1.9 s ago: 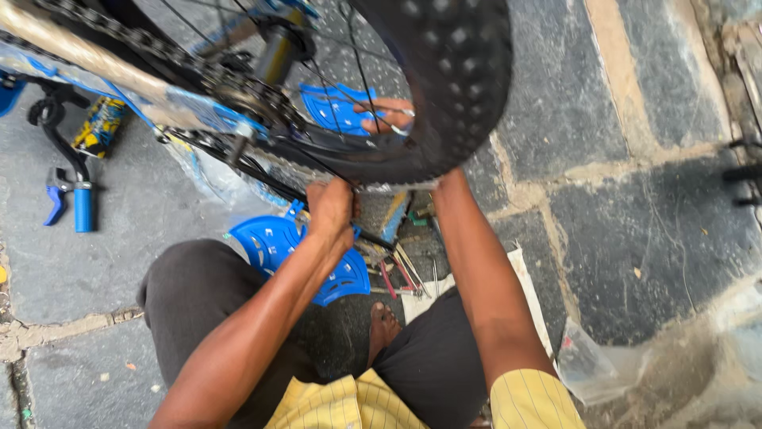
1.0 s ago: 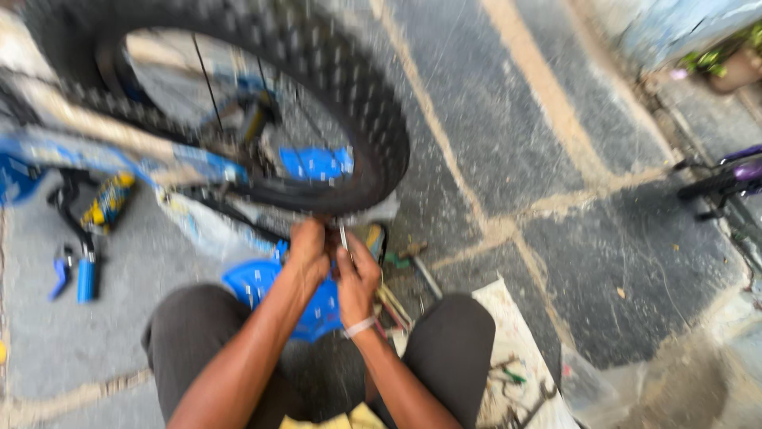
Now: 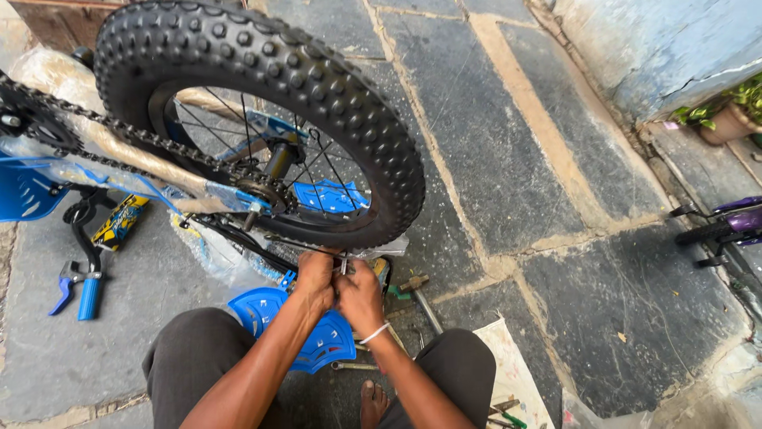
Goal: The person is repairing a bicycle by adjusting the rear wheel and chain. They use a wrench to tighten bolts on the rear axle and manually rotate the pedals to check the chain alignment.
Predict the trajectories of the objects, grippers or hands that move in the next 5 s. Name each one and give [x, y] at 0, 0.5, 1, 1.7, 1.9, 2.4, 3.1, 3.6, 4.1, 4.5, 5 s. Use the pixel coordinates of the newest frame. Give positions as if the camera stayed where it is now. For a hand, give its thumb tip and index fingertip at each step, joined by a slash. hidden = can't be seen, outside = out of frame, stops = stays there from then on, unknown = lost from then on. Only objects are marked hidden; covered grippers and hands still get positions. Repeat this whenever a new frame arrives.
small silver wrench: [344, 267] [367, 265] [371, 204] [384, 271] [372, 270] [356, 269] [347, 273] [363, 269] hidden hidden hidden
left hand: [338, 241]/[340, 242] [338, 242]/[341, 246] [338, 245]/[338, 251] [339, 238]/[346, 237] [338, 242]/[343, 239] [339, 242]/[341, 248] [341, 243]/[339, 248] [339, 251]/[342, 247] [335, 262]/[341, 261] [318, 274]/[304, 259] [305, 285]/[299, 277]
right hand: [337, 275]/[340, 260] [374, 271]/[377, 260] [380, 202]/[378, 193] [395, 288]/[390, 282] [377, 280]/[373, 274] [353, 280]/[350, 270] [342, 283]/[336, 276] [363, 279]/[356, 278] [496, 346]/[498, 343] [476, 280]/[480, 274] [331, 233]/[325, 225]

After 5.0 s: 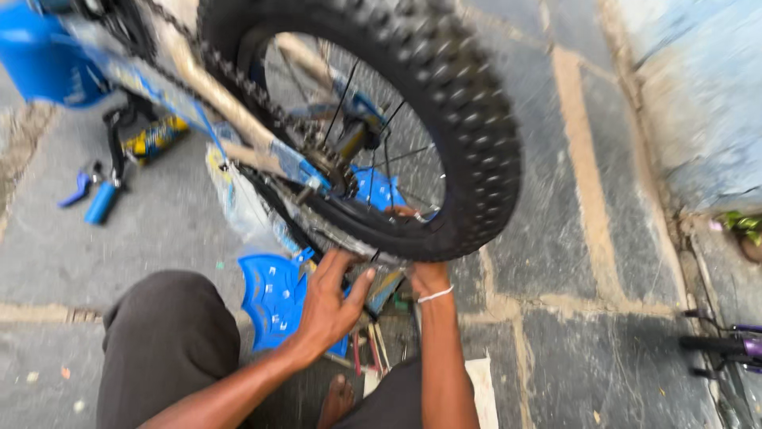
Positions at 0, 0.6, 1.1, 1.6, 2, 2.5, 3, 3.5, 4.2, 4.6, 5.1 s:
blue children's bicycle: [220, 101] [220, 101] [220, 101] [220, 101] [309, 91] [309, 114] [333, 129] [333, 189] [335, 161] [346, 150] [345, 148]
left hand: [367, 275]/[361, 263] [360, 271]/[355, 267] [306, 245]/[306, 234] [157, 56]/[186, 64] [154, 53]/[208, 38] [158, 113]/[196, 98] [187, 134]/[230, 121] [122, 153]/[144, 77] [286, 186]/[271, 198] [180, 160]/[150, 158] [249, 236]/[253, 205]
right hand: [400, 228]/[392, 216] [399, 247]/[403, 233] [447, 222]/[450, 211] [538, 226]/[516, 218] [593, 250]/[562, 210] [695, 140]/[646, 113] [723, 53]/[666, 101] [504, 280]/[508, 274] [463, 291]/[465, 284] [480, 294]/[479, 287] [459, 284]/[460, 275]

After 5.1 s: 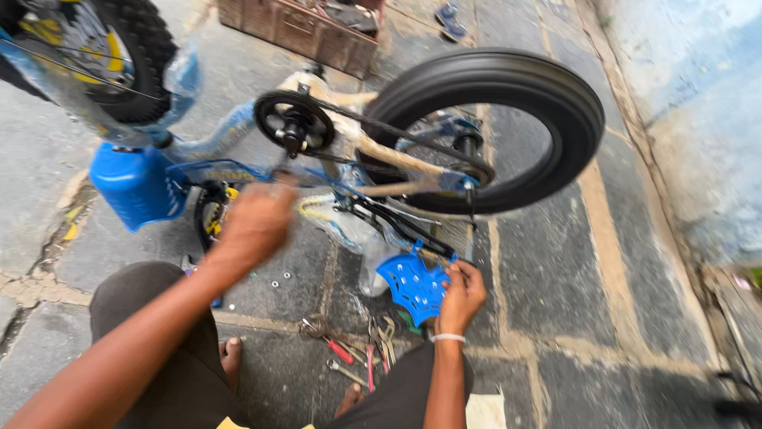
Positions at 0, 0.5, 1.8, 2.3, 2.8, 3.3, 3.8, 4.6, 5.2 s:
left hand: [290, 208]/[295, 186] [92, 249]/[62, 243] outside [141, 325]/[137, 317] [289, 178]/[272, 182] [272, 167]/[254, 160] [315, 178]/[300, 186] [278, 166]/[260, 152] [284, 161]/[263, 153]
right hand: [455, 271]/[456, 265] [445, 267]/[445, 264] [424, 259]/[426, 252] [384, 275]/[390, 266] [384, 308]/[390, 296] [393, 316]/[398, 306] [373, 302]/[378, 295] [373, 311]/[377, 303] [368, 308]/[372, 299]

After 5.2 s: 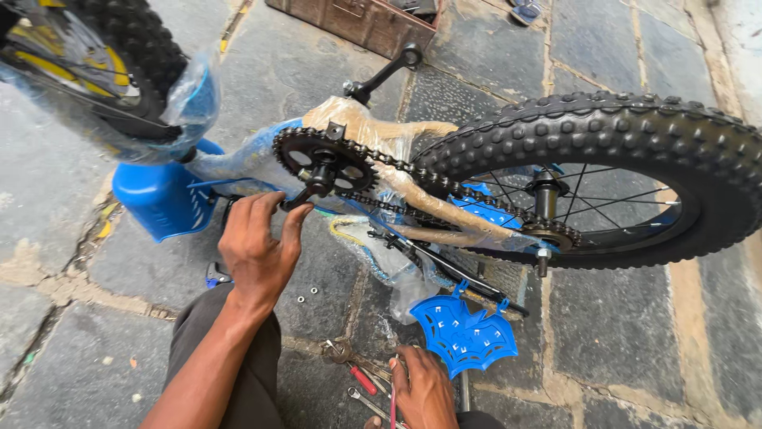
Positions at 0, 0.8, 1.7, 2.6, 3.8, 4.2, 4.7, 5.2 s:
blue children's bicycle: [399, 185] [392, 183] [386, 188] [392, 188] [384, 196] [389, 193] [399, 203] [396, 202]
left hand: [305, 204]/[279, 195] [307, 210]/[308, 218] [309, 201]/[304, 239] [306, 198]/[283, 230] [258, 182]/[254, 190] [343, 246]/[327, 223] [363, 266]/[362, 257] [251, 181]/[244, 172]
right hand: [395, 361]/[400, 348] [385, 358]/[391, 348] [383, 347]/[388, 340] [362, 234]/[379, 209] [397, 350]/[405, 329] [382, 354]/[386, 334] [386, 357]/[391, 337] [384, 368]/[388, 350]

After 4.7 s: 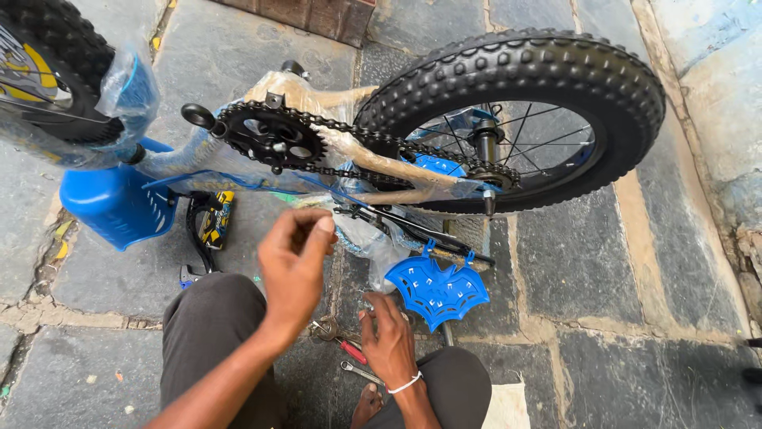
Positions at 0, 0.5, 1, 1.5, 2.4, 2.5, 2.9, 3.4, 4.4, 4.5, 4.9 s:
blue children's bicycle: [348, 149] [349, 152] [339, 169] [347, 150] [349, 144] [351, 142] [355, 154] [351, 153] [360, 150] [354, 143] [350, 150]
left hand: [324, 214]/[322, 206] [206, 145]/[197, 134] [355, 208]/[369, 209] [186, 120]/[191, 124] [324, 184]/[307, 195] [277, 183]/[262, 180] [346, 222]/[347, 207] [190, 237]/[181, 235] [258, 182]/[237, 184] [259, 184]/[234, 184] [244, 176]/[227, 170]
right hand: [366, 313]/[369, 295] [366, 324]/[367, 308] [370, 331]/[373, 313] [376, 327]/[380, 310] [372, 328]/[374, 314] [371, 328]/[374, 315] [365, 328]/[369, 313] [366, 332]/[371, 319] [371, 326]/[375, 313] stops

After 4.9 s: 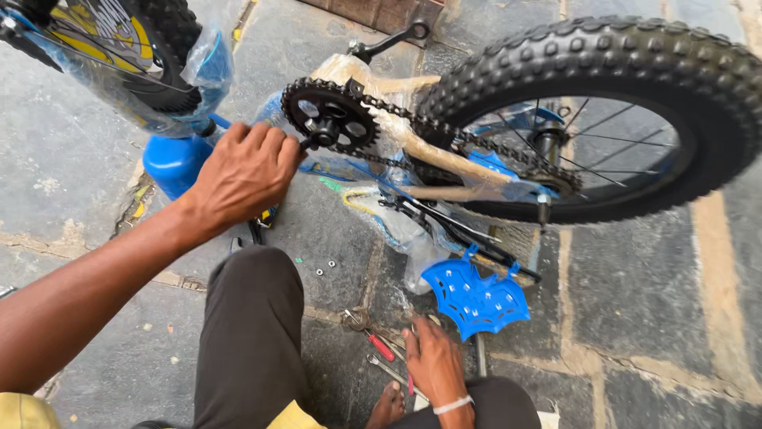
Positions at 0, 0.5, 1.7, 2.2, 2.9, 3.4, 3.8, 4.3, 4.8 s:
blue children's bicycle: [405, 139] [400, 138] [403, 139] [401, 119] [416, 128] [408, 115] [418, 130] [408, 121] [414, 127]
left hand: [299, 159]/[283, 151] [308, 163]/[297, 151] [313, 140]/[298, 170] [357, 97]/[308, 82] [388, 168]/[364, 185] [266, 116]/[266, 110] [305, 49]/[297, 91] [320, 154]/[314, 155] [399, 181]/[422, 156]
right hand: [410, 331]/[416, 315] [397, 328]/[403, 312] [390, 319]/[395, 307] [399, 328]/[405, 313] [406, 321]/[411, 309] [418, 319]/[420, 306] [412, 321]/[416, 306] stops

